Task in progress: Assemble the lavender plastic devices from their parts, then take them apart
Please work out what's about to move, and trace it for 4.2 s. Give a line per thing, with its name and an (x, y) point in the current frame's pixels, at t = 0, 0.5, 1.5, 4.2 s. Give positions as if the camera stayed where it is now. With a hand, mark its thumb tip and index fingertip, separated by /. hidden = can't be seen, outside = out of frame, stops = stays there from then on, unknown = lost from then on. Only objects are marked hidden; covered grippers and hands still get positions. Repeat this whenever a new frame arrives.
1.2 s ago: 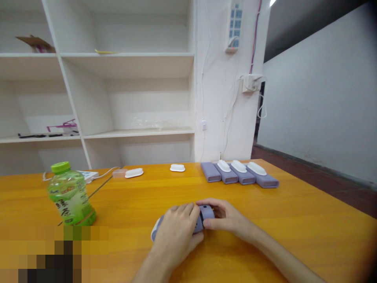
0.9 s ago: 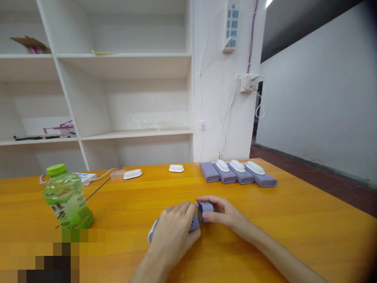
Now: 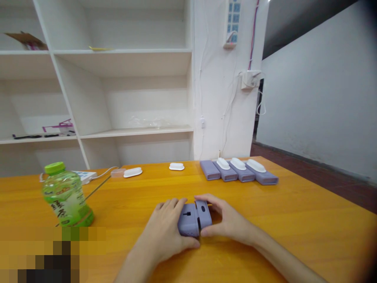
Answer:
lavender plastic device body: (185, 221) (185, 219) (189, 218) (196, 203)
left hand: (197, 248)/(190, 202) (199, 242)/(188, 204) (201, 240)/(190, 207) (170, 200)/(171, 200)
right hand: (204, 238)/(196, 199) (207, 244)/(198, 199) (203, 244)/(196, 202) (200, 216)/(200, 191)

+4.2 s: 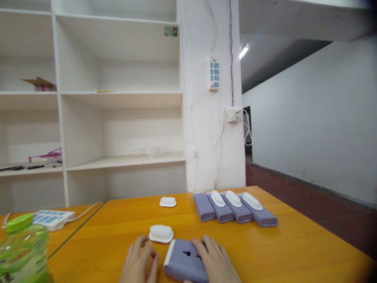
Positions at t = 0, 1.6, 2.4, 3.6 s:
lavender plastic device body: (186, 262) (182, 279) (185, 282) outside
clear plastic cap: hidden (160, 272) (158, 275) (140, 264)
left hand: (154, 258)/(156, 257) (160, 272)/(163, 251) (168, 273)/(166, 253) (159, 244)/(165, 253)
right hand: (190, 282)/(191, 242) outside/(184, 257) outside/(186, 259) outside/(177, 263)

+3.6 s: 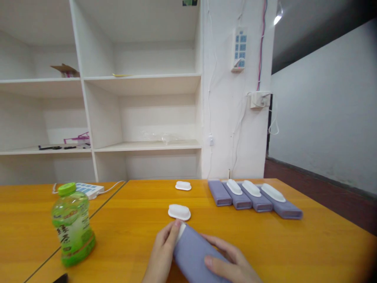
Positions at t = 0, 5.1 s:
lavender plastic device body: (197, 256) (151, 231)
clear plastic cap: (179, 231) (137, 217)
white oval brush head: (183, 186) (204, 223)
lavender plastic device body: (219, 193) (214, 215)
left hand: (183, 219)/(187, 227) (206, 215)/(205, 217)
right hand: (211, 256)/(200, 236) (213, 214)/(213, 208)

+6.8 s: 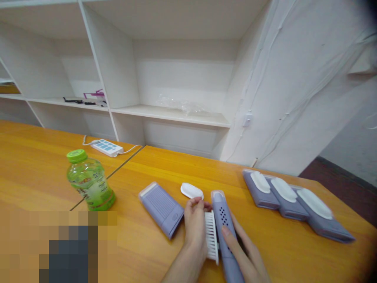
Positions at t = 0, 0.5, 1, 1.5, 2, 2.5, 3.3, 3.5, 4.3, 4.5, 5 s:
white oval brush head: (211, 236) (209, 234) (223, 248) (226, 248) (237, 251) (239, 253) (228, 232) (228, 231) (231, 230) (231, 232) (233, 247)
lavender plastic device body: (224, 232) (231, 238) (258, 228) (258, 227) (258, 228) (259, 227) (247, 231) (247, 231) (247, 233) (245, 234) (253, 245)
left hand: (205, 199)/(201, 199) (202, 197)/(197, 195) (218, 270)/(218, 211) (237, 274)/(239, 237) (230, 258)/(244, 232) (227, 250)/(232, 222) (234, 264)/(231, 207) (231, 263)/(234, 211) (238, 262)/(230, 208) (235, 262)/(232, 210) (236, 266)/(225, 200)
right hand: (225, 232)/(225, 211) (237, 220)/(221, 219) (271, 219)/(253, 209) (273, 218)/(251, 209) (270, 226)/(261, 211) (273, 225)/(260, 209) (251, 257)/(247, 226) (252, 235)/(244, 218) (255, 224)/(241, 210) (250, 226)/(238, 211) (257, 231)/(232, 218)

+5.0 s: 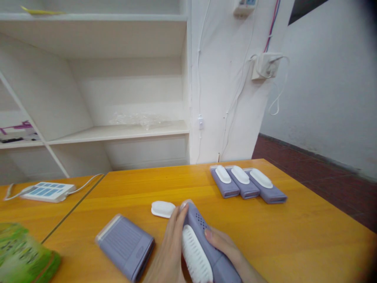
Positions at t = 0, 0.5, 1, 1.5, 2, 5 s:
white oval brush head: (197, 255) (199, 255) (197, 251) (195, 254) (196, 251) (196, 232)
lavender plastic device body: (210, 245) (212, 245) (211, 247) (210, 243) (210, 244) (189, 243)
left hand: (204, 274)/(185, 208) (208, 282)/(184, 210) (203, 272)/(186, 208) (213, 278)/(192, 225) (210, 267)/(187, 220) (176, 217)/(172, 211)
right hand: (209, 230)/(194, 224) (210, 227)/(191, 232) (209, 226)/(187, 234) (214, 240)/(196, 224) (213, 229)/(191, 230) (190, 256)/(195, 221)

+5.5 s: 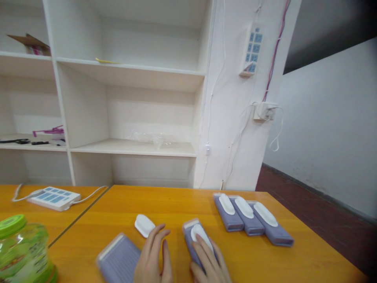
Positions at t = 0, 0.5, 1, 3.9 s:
lavender plastic device body: (121, 263) (133, 265) (145, 262) outside
clear plastic cap: (110, 247) (117, 239) (145, 243) (193, 252)
white oval brush head: (145, 226) (145, 226) (162, 239) outside
white oval brush head: (201, 238) (209, 206) stops
lavender plastic device body: (196, 247) (211, 216) stops
left hand: (166, 241)/(169, 231) (131, 235)/(110, 234) (148, 265)/(133, 243) unknown
right hand: (197, 262)/(188, 261) (164, 228)/(158, 219) (165, 244)/(164, 236) outside/(197, 247)

